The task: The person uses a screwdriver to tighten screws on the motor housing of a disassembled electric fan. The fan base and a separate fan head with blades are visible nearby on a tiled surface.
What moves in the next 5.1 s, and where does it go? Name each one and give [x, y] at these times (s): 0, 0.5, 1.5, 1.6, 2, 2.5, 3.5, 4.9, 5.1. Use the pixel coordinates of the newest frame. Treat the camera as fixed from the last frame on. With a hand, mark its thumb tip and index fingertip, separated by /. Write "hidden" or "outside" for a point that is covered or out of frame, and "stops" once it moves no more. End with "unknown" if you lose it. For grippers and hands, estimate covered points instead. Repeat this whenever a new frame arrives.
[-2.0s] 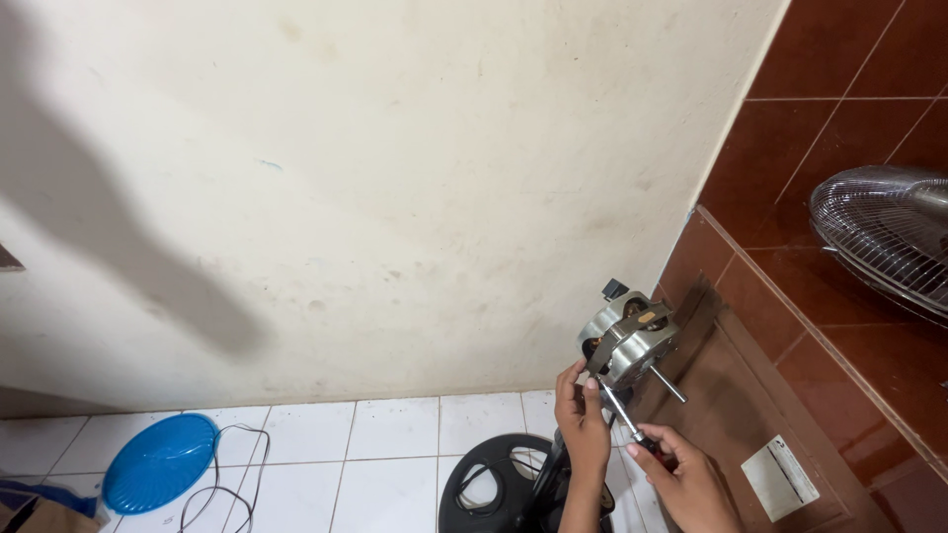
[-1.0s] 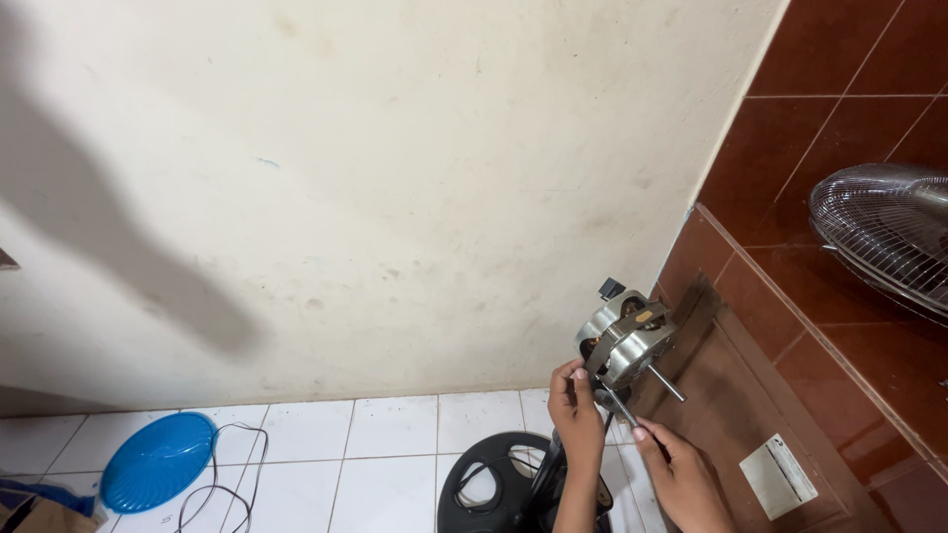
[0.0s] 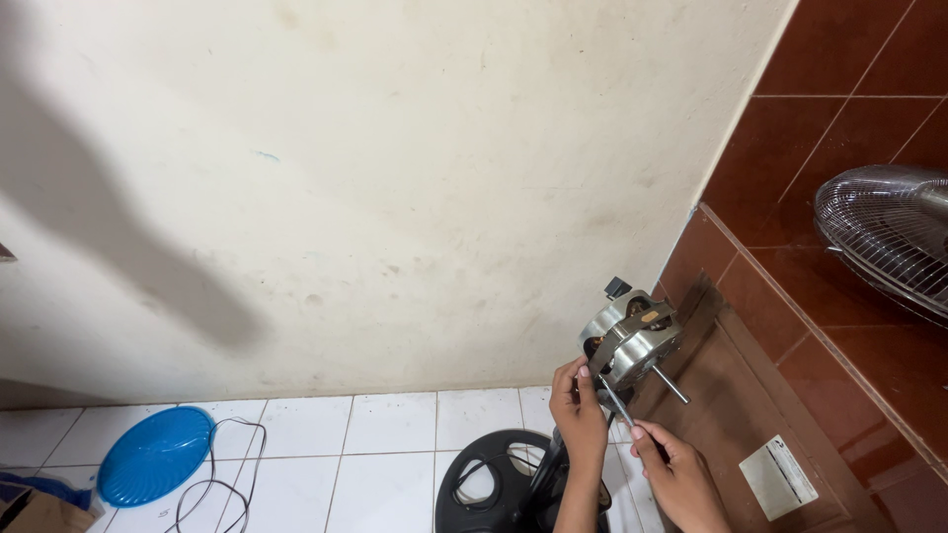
red and black screwdriver: [634, 426] [649, 437] [638, 428] [638, 429] [632, 418] [632, 420] [624, 407] stops
right hand: [636, 434]/[631, 428] [632, 436]/[642, 422] [634, 427]/[637, 424] [631, 429]/[634, 426] [630, 425]/[636, 423] [620, 420]/[623, 426] [625, 410]/[612, 420] [616, 407]/[614, 406] [618, 409]/[614, 409]

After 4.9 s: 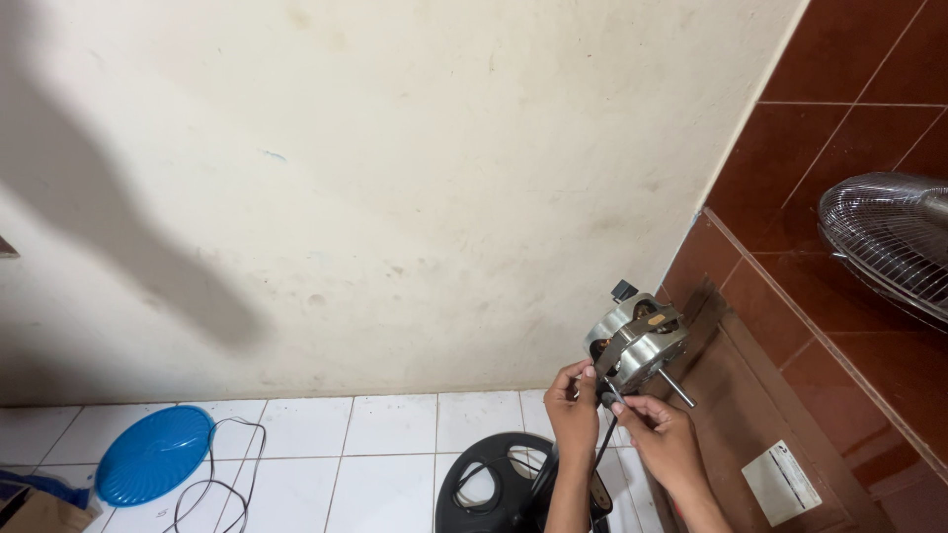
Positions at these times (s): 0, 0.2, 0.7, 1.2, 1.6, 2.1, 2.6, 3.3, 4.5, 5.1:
red and black screwdriver: [630, 410] [630, 409] [617, 468] [626, 417] [632, 420] [631, 421] [634, 422] [636, 421] [651, 449] [668, 493]
long silver screw: hidden hidden hidden hidden hidden hidden hidden [603, 379] [610, 407] [628, 454]
left hand: [591, 368]/[594, 364] [592, 367]/[596, 364] [587, 366]/[596, 365] [580, 361]/[591, 365] [585, 362]/[590, 366] [587, 363]/[591, 370] [587, 361]/[591, 368] [588, 370]/[592, 376] [597, 398]/[598, 402] [616, 443]/[621, 441]
right hand: [618, 409]/[615, 408] [620, 411]/[616, 411] [611, 396]/[607, 398] [603, 385]/[599, 387] [611, 387]/[604, 395] [610, 388]/[606, 396] [612, 389]/[607, 397] [613, 389]/[608, 393] [624, 418]/[620, 429] [636, 464]/[627, 467]

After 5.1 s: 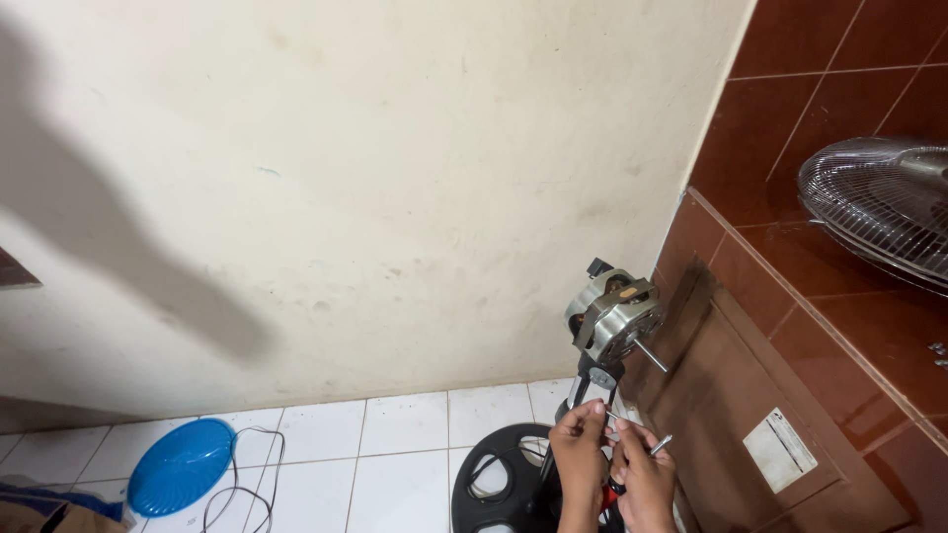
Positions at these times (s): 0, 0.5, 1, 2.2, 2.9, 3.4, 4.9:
red and black screwdriver: [653, 450] [661, 471] [665, 466] [726, 428] [886, 441] outside outside
long silver screw: [613, 416] [616, 438] [624, 440] hidden [846, 383] outside outside
left hand: [600, 406]/[607, 404] [613, 433]/[607, 423] [616, 430]/[611, 423] [682, 401]/[675, 395] [843, 374]/[835, 374] outside outside
right hand: [622, 426]/[615, 429] [621, 447]/[618, 434] [643, 440]/[628, 444] [694, 401]/[690, 399] [861, 392]/[843, 403] outside outside

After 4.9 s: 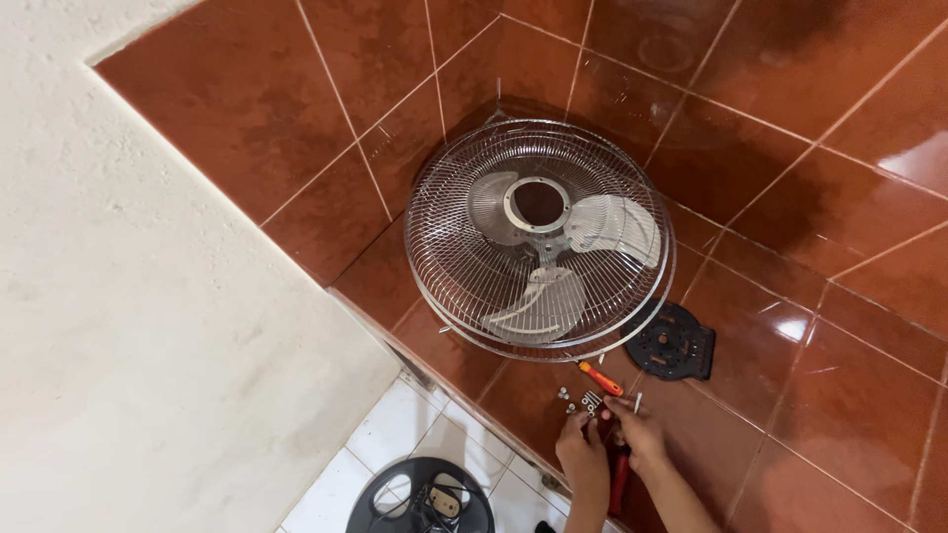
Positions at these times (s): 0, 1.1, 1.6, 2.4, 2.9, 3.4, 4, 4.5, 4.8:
red and black screwdriver: [625, 450] [544, 499] outside outside outside outside outside outside outside
left hand: [590, 420]/[587, 414] [508, 501]/[515, 503] outside outside outside outside outside outside outside
right hand: [610, 400]/[605, 400] [515, 479]/[513, 477] outside [414, 528]/[411, 513] outside outside outside outside outside

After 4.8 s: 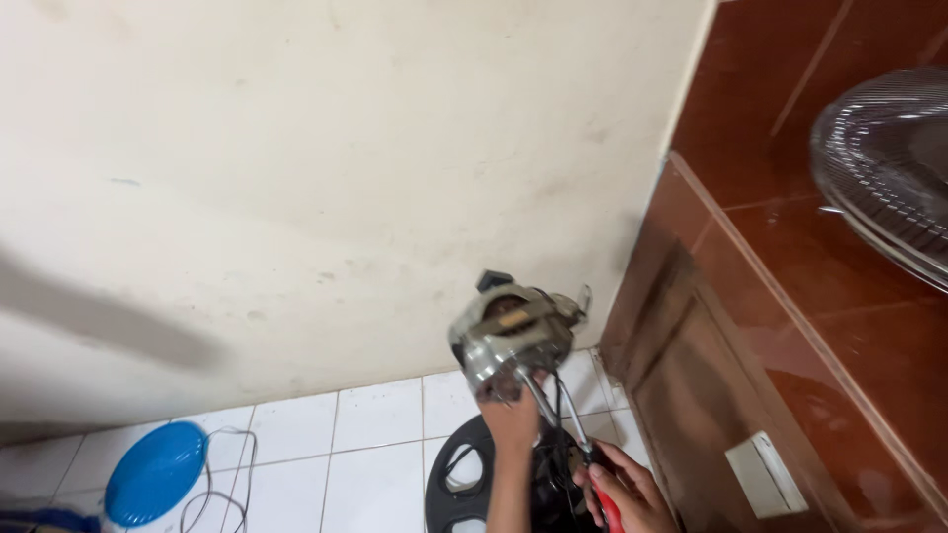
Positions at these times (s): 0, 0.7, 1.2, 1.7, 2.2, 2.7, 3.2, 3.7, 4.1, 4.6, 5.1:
red and black screwdriver: [595, 462] [586, 488] [596, 496] [593, 495] [595, 477] [580, 479] [554, 459] [557, 450] [560, 466] [573, 473] [589, 467]
metal fan motor on stand: [511, 338] [493, 352] [514, 358] [506, 354] [495, 337] [461, 341] [443, 329] [471, 335] [476, 348] [492, 351] [515, 350]
left hand: [539, 374]/[506, 365] [509, 387]/[501, 371] [538, 433]/[463, 418] [545, 407]/[438, 385] [539, 374]/[453, 366] [498, 369]/[429, 376] [473, 357]/[408, 358] [497, 367]/[434, 361] [504, 384]/[437, 374] [517, 388]/[451, 383] [546, 395]/[453, 365]
right hand: [594, 472]/[580, 445] [584, 494]/[570, 459] [593, 513]/[585, 465] [592, 514]/[585, 468] [594, 491]/[583, 447] [580, 488]/[566, 459] [556, 469]/[543, 438] [559, 461]/[543, 434] [564, 479]/[548, 447] [575, 483]/[557, 452] [595, 474]/[577, 449]

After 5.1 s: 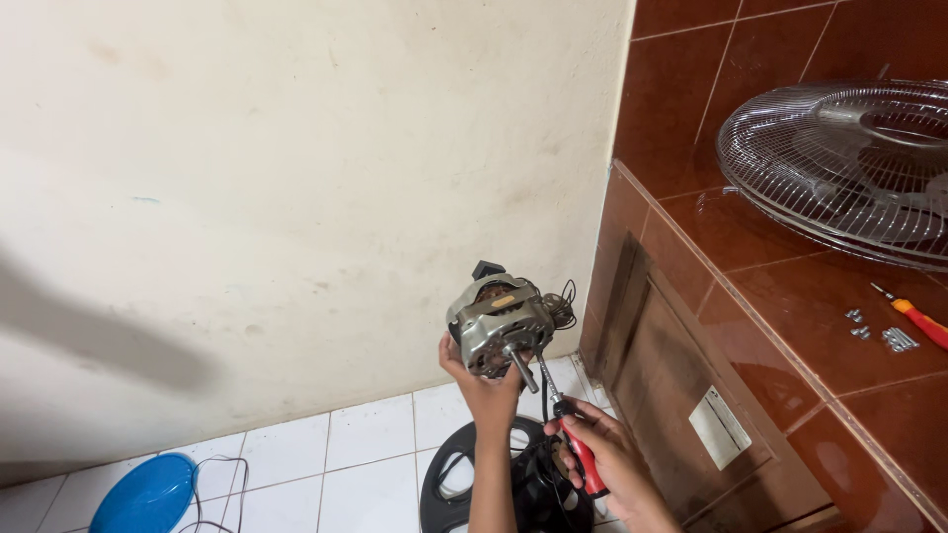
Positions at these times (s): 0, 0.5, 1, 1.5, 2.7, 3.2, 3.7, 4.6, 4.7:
red and black screwdriver: [566, 416] [562, 399] [537, 383] [542, 401] [537, 449] [550, 430] [575, 411] [570, 402] [569, 403]
metal fan motor on stand: [499, 321] [494, 305] [464, 300] [474, 316] [473, 338] [485, 343] [492, 336] stops
left hand: [526, 353]/[447, 332] [514, 329]/[472, 320] [486, 316]/[450, 309] [497, 336]/[454, 331] [477, 375]/[466, 357] [497, 376]/[458, 360] [511, 371]/[451, 350] [510, 367]/[461, 340] [511, 367]/[463, 340]
right hand: [571, 419]/[556, 404] [567, 403]/[552, 390] [544, 387]/[527, 374] [547, 405]/[532, 390] [542, 470]/[536, 437] [568, 442]/[545, 426] [583, 406]/[562, 406] [569, 402]/[556, 399] [567, 402]/[557, 398]

